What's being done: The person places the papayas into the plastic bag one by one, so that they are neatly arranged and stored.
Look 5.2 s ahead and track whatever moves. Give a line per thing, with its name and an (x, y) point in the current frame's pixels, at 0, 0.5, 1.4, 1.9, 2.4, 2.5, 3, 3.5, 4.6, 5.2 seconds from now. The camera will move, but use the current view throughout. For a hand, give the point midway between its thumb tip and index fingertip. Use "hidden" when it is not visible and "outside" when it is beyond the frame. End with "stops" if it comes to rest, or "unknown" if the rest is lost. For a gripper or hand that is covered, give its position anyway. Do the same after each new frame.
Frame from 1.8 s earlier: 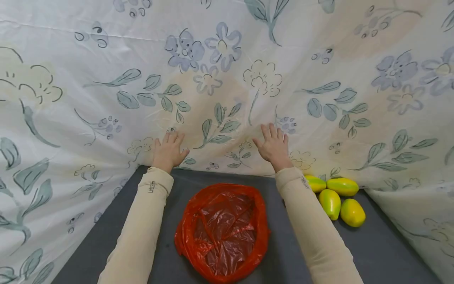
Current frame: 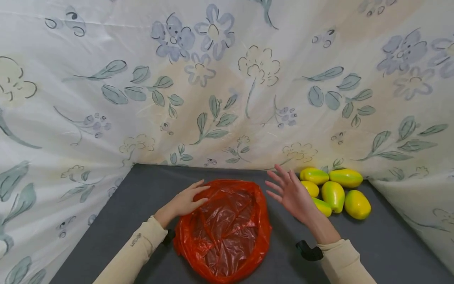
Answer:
left hand: (209, 195) (207, 197) (199, 199) (194, 202) (196, 199) (196, 198) stops
right hand: (284, 168) (289, 184) (295, 194) (298, 198) (311, 200) (313, 199) (331, 200) (343, 209) (337, 208) (334, 206)

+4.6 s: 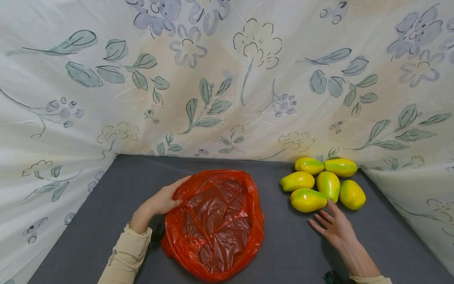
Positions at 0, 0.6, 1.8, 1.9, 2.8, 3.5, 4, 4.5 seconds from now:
yellow-green papaya: (309, 200) (309, 200) (304, 201) (304, 201) (307, 204) (290, 195) (270, 186) (251, 183)
right hand: (334, 201) (331, 200) (323, 195) (322, 194) (324, 197) (308, 189) (287, 180) (266, 176)

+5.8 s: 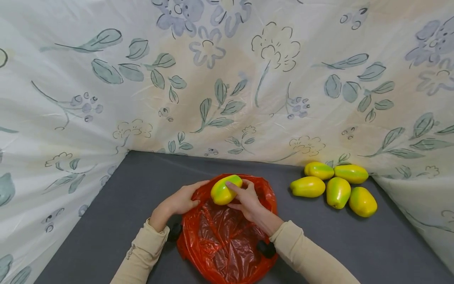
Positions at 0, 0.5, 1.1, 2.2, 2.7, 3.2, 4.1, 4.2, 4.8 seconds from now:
right hand: (236, 181) (234, 182) (233, 184) (236, 185) (243, 185) (278, 184) (322, 186) (325, 186) (348, 192)

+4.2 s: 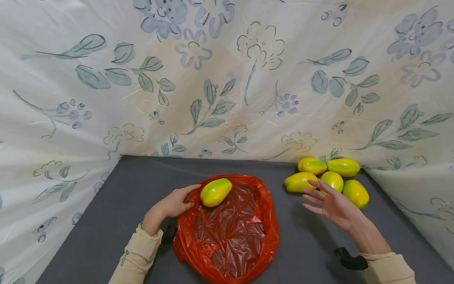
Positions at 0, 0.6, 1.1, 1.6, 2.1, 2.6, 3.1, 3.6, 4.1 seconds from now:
right hand: (316, 181) (339, 186) (360, 186) (376, 191) (387, 193) (393, 195) unknown

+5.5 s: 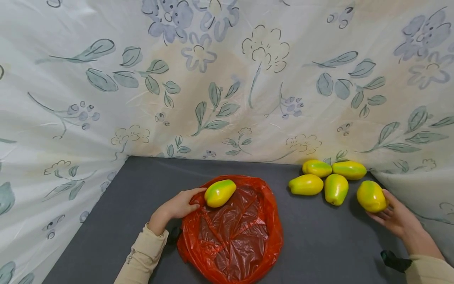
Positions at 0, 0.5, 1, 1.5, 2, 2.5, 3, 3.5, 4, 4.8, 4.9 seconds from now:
yellow-green papaya: (371, 196) (370, 195) (363, 189) (351, 186) (340, 183) (331, 183) (313, 184) (295, 186) (276, 190) (254, 197) (252, 198)
right hand: (385, 190) (383, 194) (377, 187) (365, 183) (355, 181) (343, 179) (325, 179) (306, 181) (287, 185) (263, 191) (260, 192)

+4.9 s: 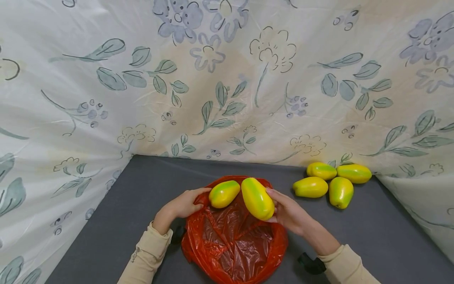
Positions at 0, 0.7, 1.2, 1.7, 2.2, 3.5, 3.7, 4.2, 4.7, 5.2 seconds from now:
yellow-green papaya: (258, 199) (240, 210) (227, 220) (221, 224) (218, 226) (212, 225) stops
right hand: (265, 193) (245, 201) (232, 210) (226, 213) (222, 216) (220, 220) (221, 217) (228, 215) (234, 213) (246, 202)

